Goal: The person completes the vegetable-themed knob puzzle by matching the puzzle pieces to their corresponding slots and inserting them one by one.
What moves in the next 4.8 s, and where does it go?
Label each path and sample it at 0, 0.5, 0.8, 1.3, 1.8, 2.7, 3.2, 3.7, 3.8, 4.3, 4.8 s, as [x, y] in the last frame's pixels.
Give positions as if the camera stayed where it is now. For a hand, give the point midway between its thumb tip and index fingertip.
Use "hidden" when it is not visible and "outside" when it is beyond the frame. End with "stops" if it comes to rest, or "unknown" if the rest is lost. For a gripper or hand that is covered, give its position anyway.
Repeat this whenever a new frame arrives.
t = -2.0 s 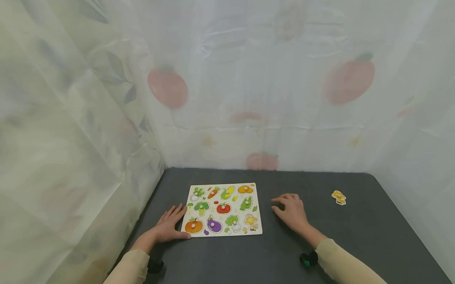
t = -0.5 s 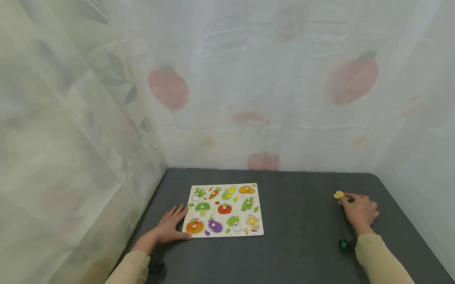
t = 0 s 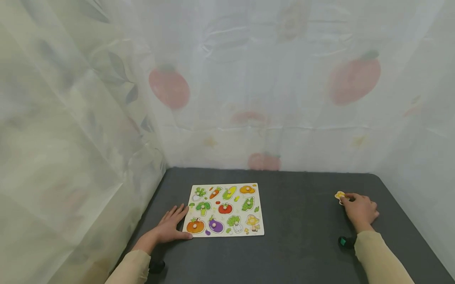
yellow mushroom puzzle piece: [341, 197] [341, 197] [341, 197] [340, 197] [331, 195] [288, 200] [272, 210] [258, 221] [255, 222] stops
right hand: [343, 198] [343, 198] [344, 198] [344, 198] [332, 195] [286, 202] [269, 212] [256, 221] [254, 223] [249, 224] [248, 224]

